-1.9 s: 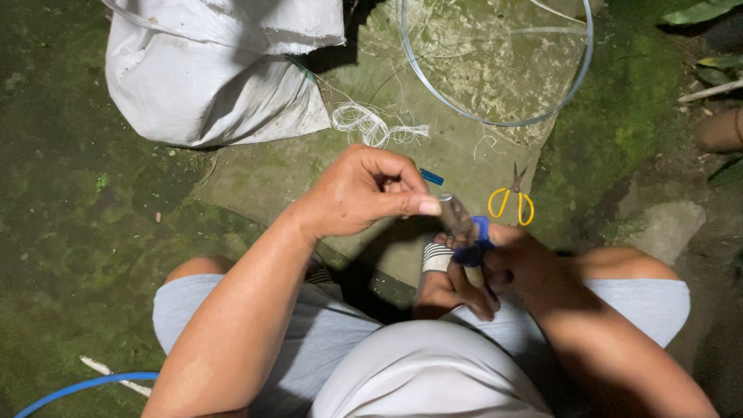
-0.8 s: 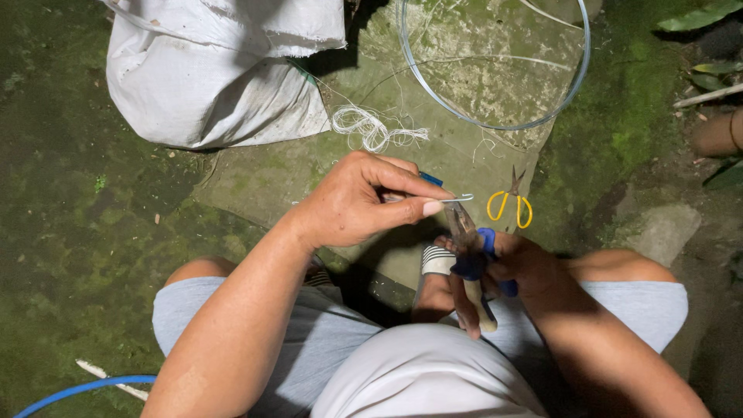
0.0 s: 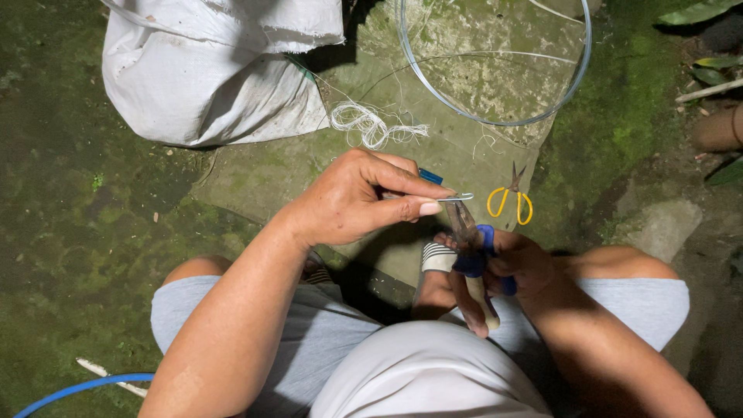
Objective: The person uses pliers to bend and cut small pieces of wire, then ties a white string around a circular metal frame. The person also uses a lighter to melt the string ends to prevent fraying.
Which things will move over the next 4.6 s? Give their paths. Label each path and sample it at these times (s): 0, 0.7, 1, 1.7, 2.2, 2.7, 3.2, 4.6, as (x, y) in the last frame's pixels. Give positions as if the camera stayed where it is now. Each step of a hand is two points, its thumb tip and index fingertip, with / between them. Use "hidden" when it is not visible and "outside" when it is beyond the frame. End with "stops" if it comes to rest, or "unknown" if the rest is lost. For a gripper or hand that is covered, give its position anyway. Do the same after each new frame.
pliers with blue and cream handles: (474, 251) (485, 243) (476, 226) (474, 221) (469, 220) (470, 220) (474, 204) (374, 84)
thin metal wire strand: (449, 199) (452, 195) (445, 177) (443, 177) (440, 175) (444, 179) (442, 175) (331, 67)
left hand: (427, 210)/(447, 192) (427, 201)/(436, 194) (425, 186)/(429, 179) (449, 218)/(438, 179) (445, 214)/(437, 177) (440, 215)/(445, 181) (439, 199)/(445, 164) (316, 89)/(330, 76)
right hand: (497, 261)/(433, 236) (503, 261)/(473, 269) (474, 240)/(458, 249) (455, 229)/(457, 225) (457, 232)/(449, 251) (462, 234)/(449, 245) (456, 223)/(456, 222) (361, 122)/(353, 100)

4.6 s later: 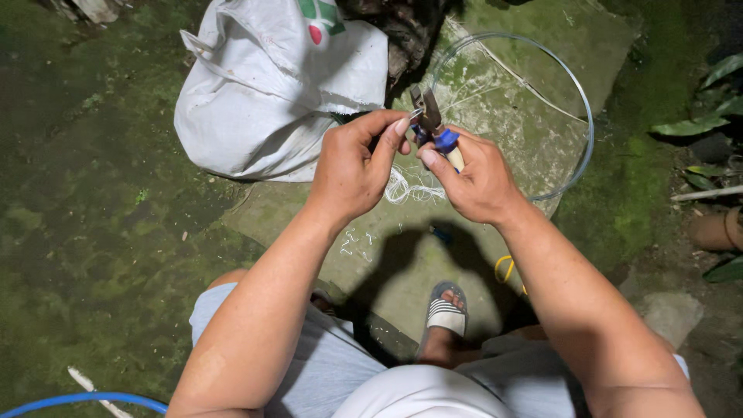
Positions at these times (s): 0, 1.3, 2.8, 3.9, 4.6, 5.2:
pliers with blue and cream handles: (438, 131) (444, 154) (474, 160) (426, 216) (499, 223) (495, 234)
thin metal wire strand: (414, 115) (424, 138) (439, 183) (440, 146) (465, 177) (474, 193)
left hand: (403, 127)/(410, 121) (418, 146)/(430, 150) (436, 184)/(430, 191) (432, 154)/(437, 157) (453, 188)/(458, 179) (463, 203)/(472, 192)
right hand: (425, 156)/(419, 141) (431, 167)/(435, 157) (448, 182)/(472, 185) (421, 224)/(424, 233) (486, 236)/(487, 230) (484, 244)/(493, 238)

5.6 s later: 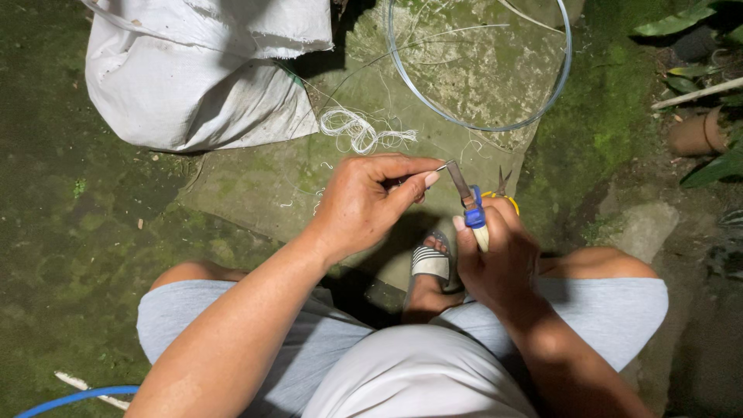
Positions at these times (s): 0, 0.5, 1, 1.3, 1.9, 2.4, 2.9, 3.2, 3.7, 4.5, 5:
pliers with blue and cream handles: (470, 206) (462, 231) (456, 263) (454, 257) (466, 257) (468, 259) (469, 248) (471, 237) (464, 224) (462, 225) (463, 231)
thin metal wire strand: (441, 167) (430, 185) (431, 220) (432, 216) (446, 194) (445, 210) (444, 201) (443, 192) (428, 180) (433, 191) (435, 192)
left hand: (429, 182)/(439, 165) (420, 194)/(419, 192) (420, 226)/(412, 224) (420, 221)/(406, 224) (426, 204)/(439, 196) (427, 220)/(443, 209) (423, 208)/(432, 199) (426, 198)/(428, 195) (444, 217)/(433, 191) (431, 219)/(438, 188) (430, 224)/(436, 195)
right hand: (459, 221)/(469, 213) (460, 255)/(457, 271) (470, 288)/(471, 310) (474, 277)/(468, 295) (497, 274)/(434, 259) (494, 272)/(434, 264) (485, 260)/(466, 279) (472, 254)/(448, 259) (451, 237)/(446, 239) (451, 241)/(445, 248) (457, 248)/(453, 267)

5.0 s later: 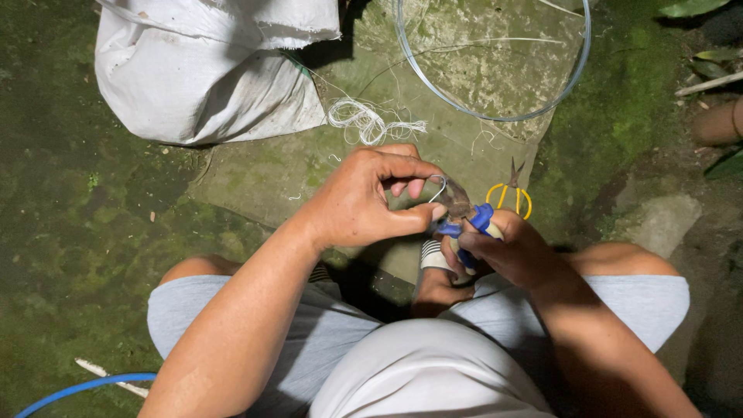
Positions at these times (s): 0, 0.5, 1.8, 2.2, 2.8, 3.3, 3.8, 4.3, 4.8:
pliers with blue and cream handles: (469, 221) (463, 194) (374, 56) (350, 42) (347, 45) (365, 57) (402, 93) (467, 73) (482, 88)
thin metal wire strand: (439, 181) (433, 162) (311, 31) (290, 18) (300, 35) (323, 50) (351, 59) (413, 112) (387, 93)
left hand: (434, 214)/(441, 184) (426, 193)/(443, 153) (302, 53)/(309, 34) (284, 47)/(297, 29) (295, 51)/(312, 43) (315, 61)/(333, 58) (337, 69)/(354, 72) (407, 120)/(408, 116) (376, 107)/(380, 99)
right hand: (463, 238)/(459, 257) (455, 212)/(457, 210) (372, 93)/(370, 88) (348, 82)/(348, 57) (345, 78)/(353, 57) (353, 89)/(362, 69) (389, 115)/(373, 102) (427, 117)/(435, 92) (442, 118)/(446, 97)

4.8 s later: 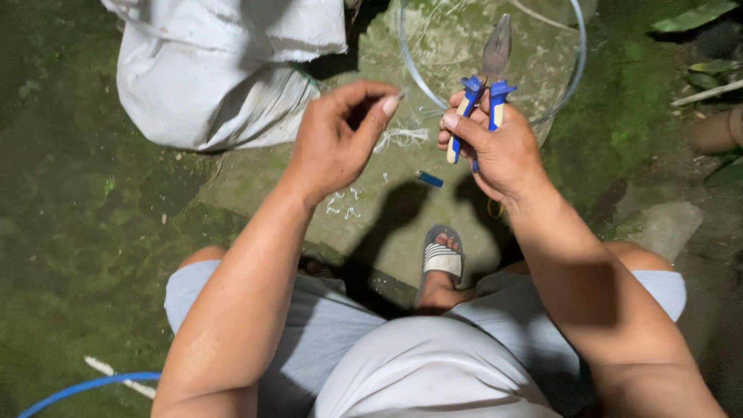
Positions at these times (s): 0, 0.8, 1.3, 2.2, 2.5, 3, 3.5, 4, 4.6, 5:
pliers with blue and cream handles: (486, 93) (406, 187) (423, 158) (462, 205) (471, 220) (473, 230) (471, 228) (484, 194) (473, 190) (477, 182)
thin metal wire strand: (402, 94) (398, 91) (414, 109) (442, 142) (447, 156) (451, 173) (455, 177) (455, 150) stops
left hand: (392, 105)/(396, 100) (384, 96)/(368, 115) (385, 97)/(375, 117) (431, 153)/(437, 140) (432, 167)/(442, 152) (432, 181)/(444, 170) (436, 184)/(447, 176) (441, 162)/(457, 145) (440, 156)/(448, 144) (444, 158)/(450, 153)
right hand: (450, 119)/(454, 102) (401, 206)/(409, 202) (435, 177)/(443, 154) (461, 227)/(443, 231) (488, 235)/(438, 254) (493, 240)/(454, 249) (473, 239)/(443, 241) (478, 206)/(484, 201) (468, 207)/(464, 197) (467, 195)/(469, 188)

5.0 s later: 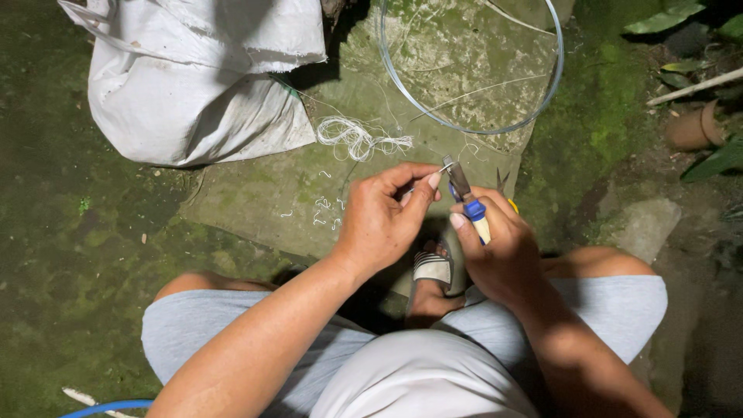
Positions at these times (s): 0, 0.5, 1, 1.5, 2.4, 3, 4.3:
pliers with blue and cream handles: (469, 203) (470, 203) (471, 201) (451, 189) (416, 164) (440, 178) (443, 199)
thin metal wire strand: (443, 168) (440, 171) (443, 170) (419, 171) (370, 151) (390, 145) (403, 166)
left hand: (434, 182)/(440, 175) (434, 184)/(440, 175) (432, 184)/(439, 177) (408, 183)/(416, 170) (362, 164)/(371, 142) (371, 170)/(382, 144) (383, 185)/(397, 165)
right hand: (459, 217)/(461, 209) (462, 213)/(471, 205) (463, 216)/(463, 204) (442, 202)/(456, 194) (423, 175)/(433, 167) (432, 194)/(440, 178) (444, 218)/(426, 222)

